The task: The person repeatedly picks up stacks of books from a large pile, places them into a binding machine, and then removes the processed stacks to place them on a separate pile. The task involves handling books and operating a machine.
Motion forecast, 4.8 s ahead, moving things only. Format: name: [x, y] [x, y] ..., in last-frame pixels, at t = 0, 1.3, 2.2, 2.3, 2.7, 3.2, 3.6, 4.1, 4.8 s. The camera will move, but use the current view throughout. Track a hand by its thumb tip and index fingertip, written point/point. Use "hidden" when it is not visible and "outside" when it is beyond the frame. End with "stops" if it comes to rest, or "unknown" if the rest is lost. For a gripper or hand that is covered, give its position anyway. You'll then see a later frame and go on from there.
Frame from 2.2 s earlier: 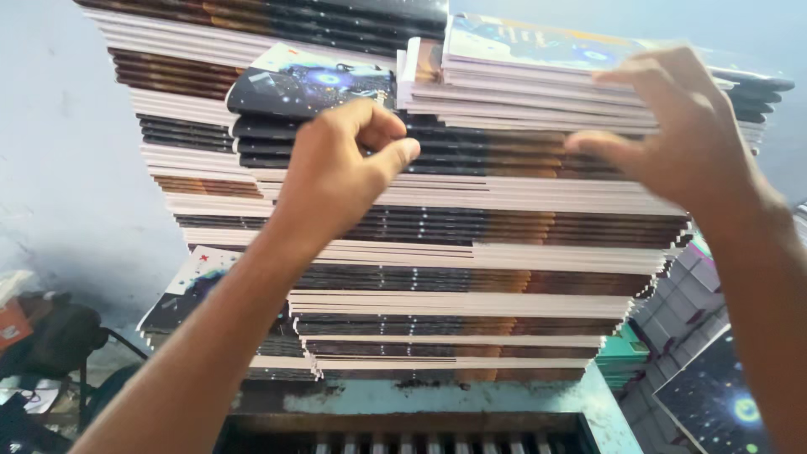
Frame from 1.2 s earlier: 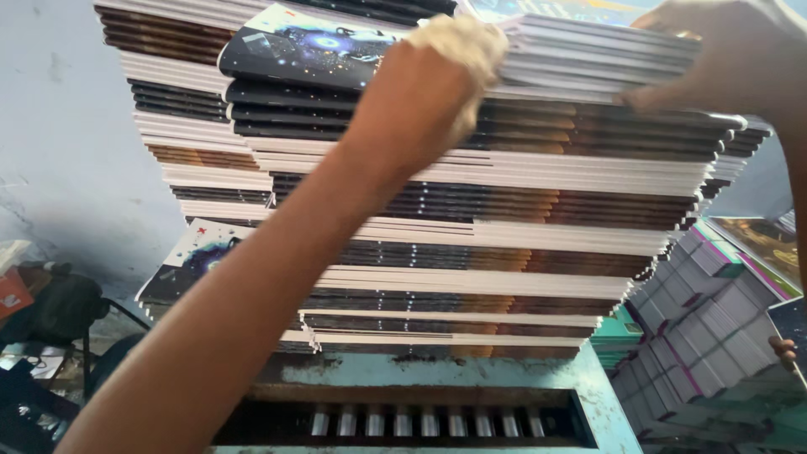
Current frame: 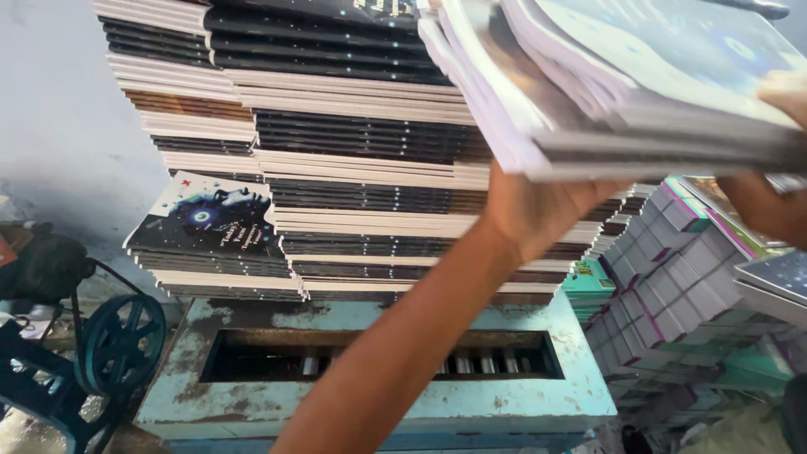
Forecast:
stack of notebooks: [624, 86] [420, 337] [462, 333] [460, 330] [410, 329] [425, 335] [433, 334] stops
left hand: [529, 96]/[615, 110] [365, 356]/[344, 314] [405, 347]/[393, 310] [407, 345]/[391, 297] [398, 345]/[390, 305] [411, 350]/[405, 323] [418, 354]/[413, 325] [417, 354]/[416, 321] [414, 352]/[427, 313]
right hand: [701, 167]/[741, 102] [462, 367]/[449, 309] [524, 352]/[516, 313] [522, 355]/[514, 318] [468, 343]/[468, 319] [484, 347]/[482, 324] [520, 373]/[531, 335] [513, 396]/[522, 364] [493, 364]/[503, 342]

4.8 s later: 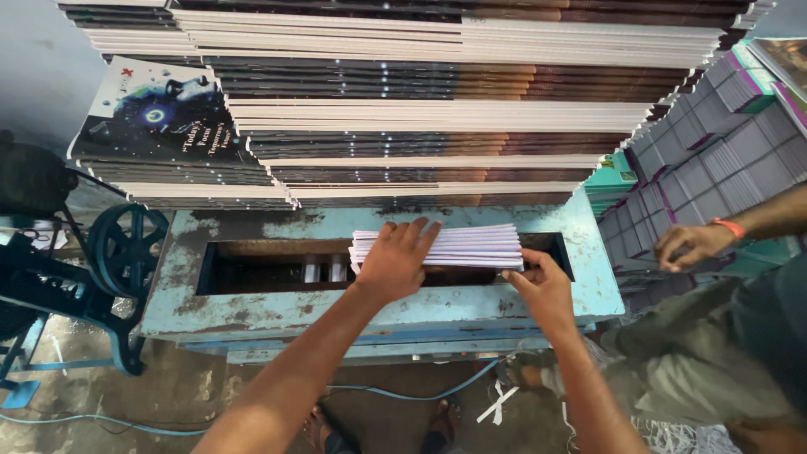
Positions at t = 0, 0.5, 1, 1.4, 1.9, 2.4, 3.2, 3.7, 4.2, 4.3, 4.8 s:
stack of notebooks: [441, 248] [432, 247] [427, 240] [426, 238] [425, 244] [405, 242] [482, 179] [493, 178] [412, 217] [412, 225] [405, 237]
left hand: [421, 267]/[435, 226] [383, 279]/[378, 212] [369, 269]/[350, 238] [367, 272]/[355, 258] [372, 265]/[359, 233] [349, 261]/[331, 233] [385, 272]/[400, 251] [395, 260]/[386, 219] [364, 255]/[321, 189] [365, 257]/[325, 191] [373, 269]/[358, 208]
right hand: [507, 275]/[518, 252] [483, 280]/[484, 214] [478, 272]/[469, 208] [475, 269]/[470, 209] [472, 265]/[472, 231] [411, 262]/[417, 235] [524, 214]/[506, 186] [534, 221]/[520, 189] [453, 236]/[458, 200] [443, 242]/[449, 204] [454, 261]/[446, 209]

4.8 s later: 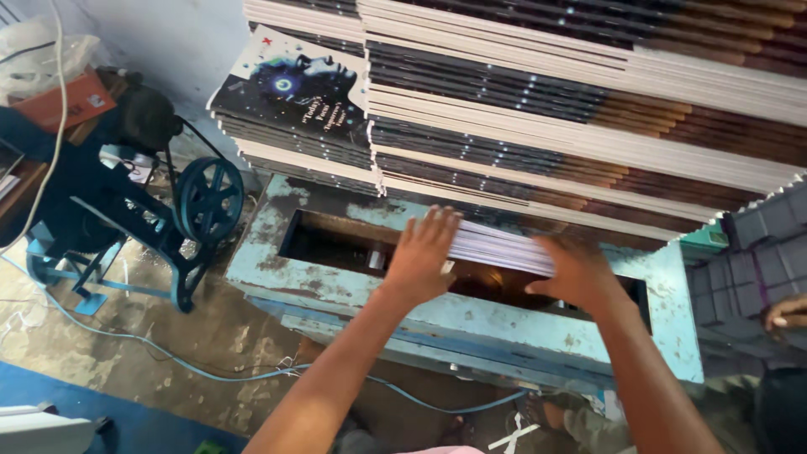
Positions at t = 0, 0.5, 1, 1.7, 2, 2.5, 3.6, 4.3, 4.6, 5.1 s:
stack of notebooks: [489, 253] [498, 258] [507, 263] [504, 266] [507, 262] [506, 264] [501, 258] stops
left hand: [450, 277]/[454, 215] [473, 271]/[478, 239] [476, 268]/[482, 242] [473, 264]/[478, 243] [473, 263]/[477, 242] [472, 262]/[480, 243] [470, 269]/[478, 241] stops
right hand: [532, 291]/[535, 236] [561, 289]/[566, 249] [508, 392]/[509, 388] [468, 377]/[456, 371] [468, 373]/[459, 367] [459, 350]/[444, 341] [498, 281]/[515, 254] stops

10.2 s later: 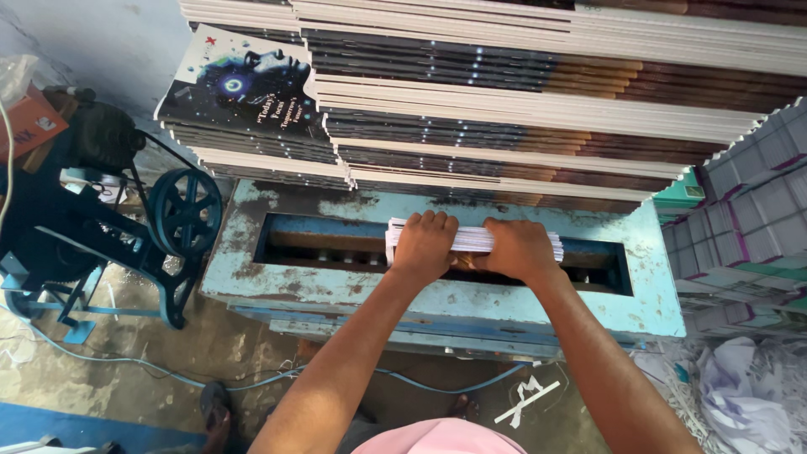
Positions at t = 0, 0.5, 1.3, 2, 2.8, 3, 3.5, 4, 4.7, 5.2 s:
stack of notebooks: [473, 242] [474, 242] [472, 242] [474, 241] [473, 243] [473, 243] [478, 245] [528, 278] [611, 306] [679, 316]
left hand: [450, 260]/[448, 232] [450, 260]/[448, 231] [450, 261]/[448, 231] [449, 261]/[447, 231] [451, 261]/[449, 231] [451, 260]/[450, 231] [458, 268]/[453, 233] [487, 218]/[471, 232] [561, 270]/[555, 273] [620, 289]/[597, 296]
right hand: [475, 262]/[491, 239] [475, 264]/[493, 240] [474, 264]/[490, 239] [473, 260]/[480, 226] [475, 259]/[475, 222] [479, 259]/[478, 239] [478, 259]/[480, 240] [575, 287]/[532, 249] [694, 309]/[659, 304] [718, 316]/[706, 301]

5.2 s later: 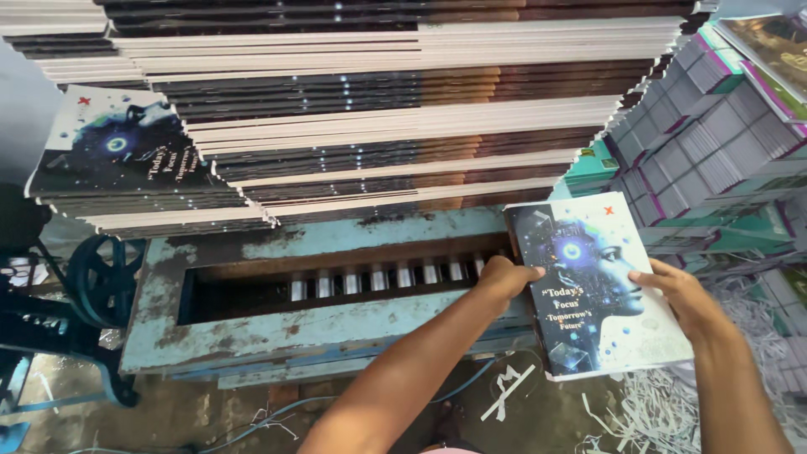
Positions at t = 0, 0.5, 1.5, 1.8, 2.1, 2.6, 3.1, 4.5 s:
stack of notebooks: [595, 285] [585, 270] [571, 259] stops
stack of notebooks: [121, 145] [121, 145] [121, 145] [121, 145] [121, 145] [112, 143] [75, 174] [273, 267]
left hand: [543, 270]/[526, 280] [532, 256]/[523, 264] [158, 224]/[170, 213] [157, 216]/[170, 199] [141, 212]/[160, 207] [118, 175]/[161, 192] [100, 197]/[126, 206] [201, 310]/[201, 271]
right hand: [631, 276]/[622, 263] [620, 260]/[612, 253] [193, 252]/[173, 214] [184, 218]/[150, 169] [190, 201]/[158, 169] [180, 199]/[149, 175] [120, 231]/[117, 177] [365, 281]/[362, 246]

